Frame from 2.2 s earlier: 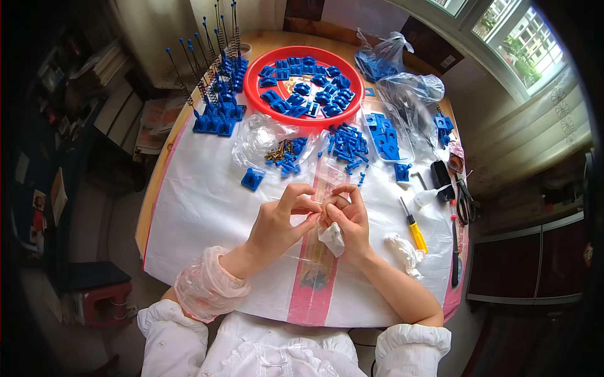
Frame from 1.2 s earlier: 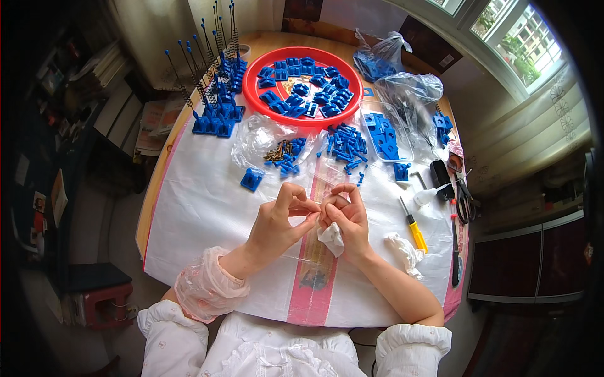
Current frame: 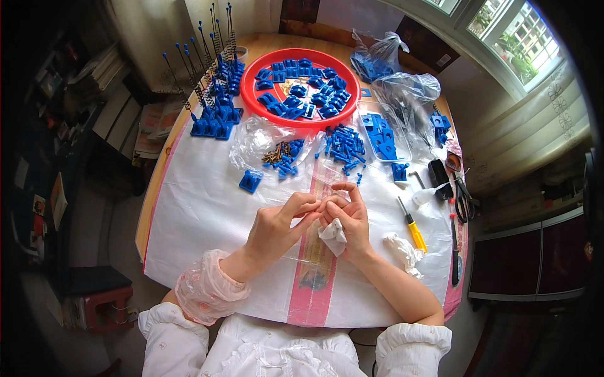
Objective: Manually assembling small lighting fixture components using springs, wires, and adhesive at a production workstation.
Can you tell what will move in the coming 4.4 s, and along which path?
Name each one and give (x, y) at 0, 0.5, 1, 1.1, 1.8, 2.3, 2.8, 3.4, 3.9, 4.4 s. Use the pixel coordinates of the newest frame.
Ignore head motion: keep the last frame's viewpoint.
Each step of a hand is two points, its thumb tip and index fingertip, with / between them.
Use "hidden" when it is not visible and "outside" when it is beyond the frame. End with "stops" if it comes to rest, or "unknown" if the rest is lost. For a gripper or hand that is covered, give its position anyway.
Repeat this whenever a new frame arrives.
crumpled white tissue: (333, 237) (333, 237) (330, 238) (329, 238) (323, 241) (324, 241) (323, 241) (323, 240) (322, 241) (329, 236)
left hand: (316, 216)/(312, 201) (314, 216)/(312, 205) (311, 212)/(318, 203) (310, 211)/(317, 203) (316, 211)/(323, 203) (316, 213)/(321, 203) (313, 210)/(321, 203) (316, 211)/(321, 203) (318, 211)/(321, 204) (249, 193)/(229, 163)
right hand: (331, 202)/(334, 186) (330, 204)/(334, 187) (330, 208)/(338, 189) (329, 207)/(338, 187) (326, 216)/(334, 210) (327, 217)/(335, 212) (326, 217)/(335, 211) (327, 217)/(333, 211) (325, 217)/(332, 210) (332, 208)/(342, 201)

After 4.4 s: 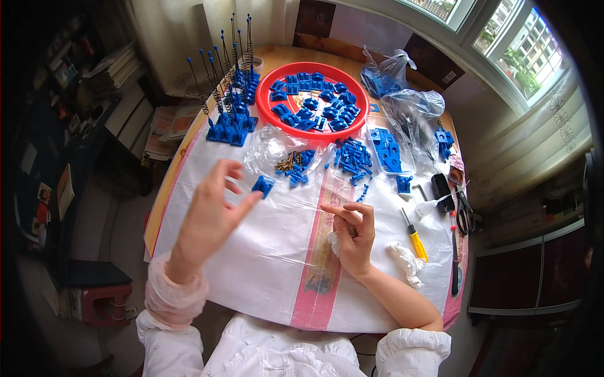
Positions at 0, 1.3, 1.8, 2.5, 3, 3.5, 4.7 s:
left hand: (259, 197)/(241, 168) (239, 145)/(202, 119) (239, 146)/(202, 119) (240, 144)/(202, 119) stops

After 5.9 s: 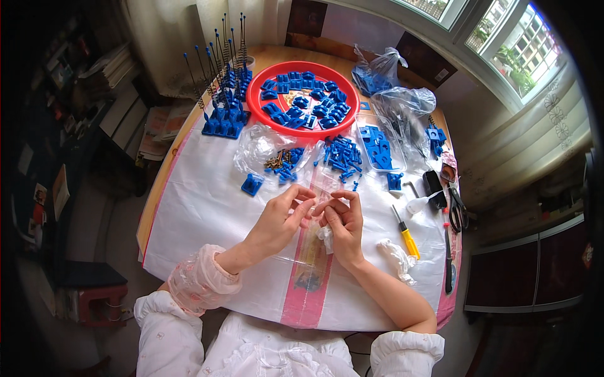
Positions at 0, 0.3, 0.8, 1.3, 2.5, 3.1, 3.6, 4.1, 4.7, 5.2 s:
crumpled white tissue: (326, 238) (322, 243) (318, 247) (316, 247) (364, 229) (456, 240) (430, 245) stops
blue square plastic base: (252, 185) (252, 185) (252, 185) (252, 185) (252, 185) (252, 185) (252, 185) (256, 193) (305, 220) (308, 223)
left hand: (314, 206)/(315, 200) (314, 211)/(318, 205) (311, 211)/(314, 211) (313, 216)/(312, 216) (309, 217)/(321, 217) (269, 215)/(275, 202) (242, 188)/(237, 177) (256, 191)/(251, 186) (302, 221)/(299, 215) (305, 225)/(303, 218)
right hand: (326, 209)/(332, 195) (321, 216)/(328, 198) (318, 222)/(323, 206) (317, 226)/(323, 209) (376, 202)/(391, 181) (465, 224)/(465, 207) (440, 220)/(440, 214) (433, 242)/(434, 233) (401, 264)/(405, 257) (446, 169)/(447, 169)

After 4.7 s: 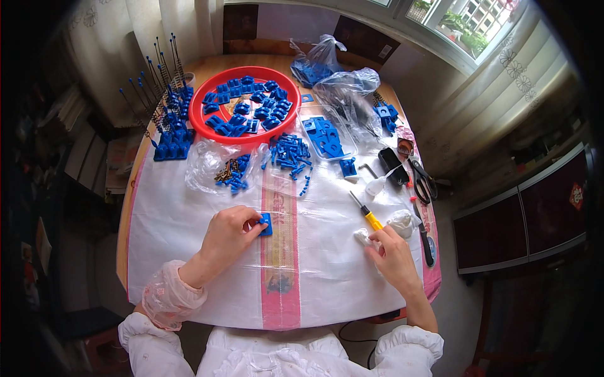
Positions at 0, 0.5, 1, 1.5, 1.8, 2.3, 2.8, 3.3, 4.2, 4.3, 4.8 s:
black coiled spring wire: hidden hidden hidden hidden hidden (290, 214) (263, 220) (216, 190) (226, 194) (236, 200) (243, 215)
left hand: (261, 226)/(257, 221) (265, 230)/(261, 223) (266, 231)/(265, 223) (271, 237)/(269, 220) (283, 241)/(284, 232) (287, 232)/(294, 219) (269, 226)/(273, 219) (219, 189)/(226, 185) (230, 192)/(236, 190) (235, 198)/(241, 196) (247, 213)/(249, 211)
right hand: (371, 248)/(374, 240) (401, 143)/(402, 143) (372, 122)/(377, 123) (426, 148)/(427, 149) (424, 195)/(425, 200) (304, 244)/(304, 246) (314, 241)/(309, 238) (296, 251)/(293, 232) (266, 235)/(268, 213) (272, 236)/(276, 215) (389, 190)/(400, 179)

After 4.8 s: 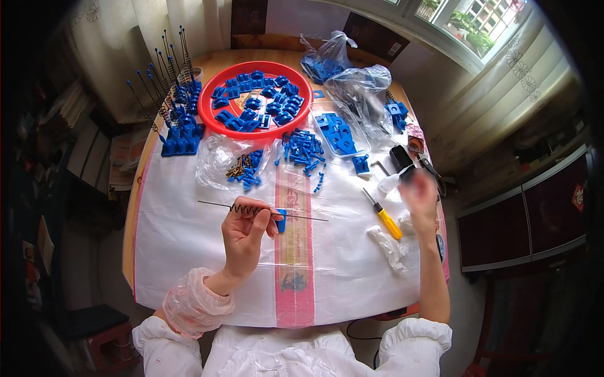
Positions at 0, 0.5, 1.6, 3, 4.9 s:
black coiled spring wire: (259, 212) (244, 196) (246, 195) (250, 199) hidden
white glue bottle with long nozzle: (388, 184) (395, 183) (392, 195) (388, 202) (395, 210)
left hand: (264, 209)/(265, 208) (246, 193)/(249, 196) (247, 192)/(248, 195) (252, 194)/(253, 198) unknown
right hand: (401, 187)/(412, 177) (387, 185)/(391, 179) (402, 188)/(391, 193) (398, 195)/(391, 202) (405, 205)/(399, 209)

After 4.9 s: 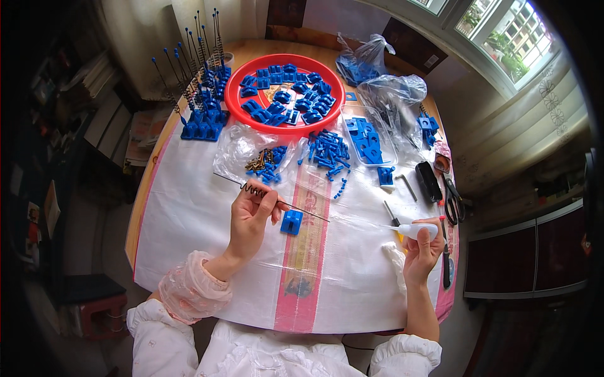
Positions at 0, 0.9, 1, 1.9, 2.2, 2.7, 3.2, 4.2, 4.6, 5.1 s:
black coiled spring wire: hidden (267, 196) (267, 196) (268, 196) (268, 196) (268, 196) (268, 195) (268, 195) (278, 197) (317, 188)
white glue bottle with long nozzle: (416, 231) (416, 231) (416, 231) (416, 231) (416, 231) (416, 231) (417, 231) (423, 211) (423, 213) (456, 212)
right hand: (425, 226)/(418, 229) (425, 226)/(418, 230) (425, 226)/(418, 229) (424, 226)/(418, 230) (424, 227)/(419, 230) (425, 226)/(419, 230) (425, 225)/(418, 229) (434, 215)/(423, 207) (419, 218)/(421, 203) (450, 213)/(455, 204)

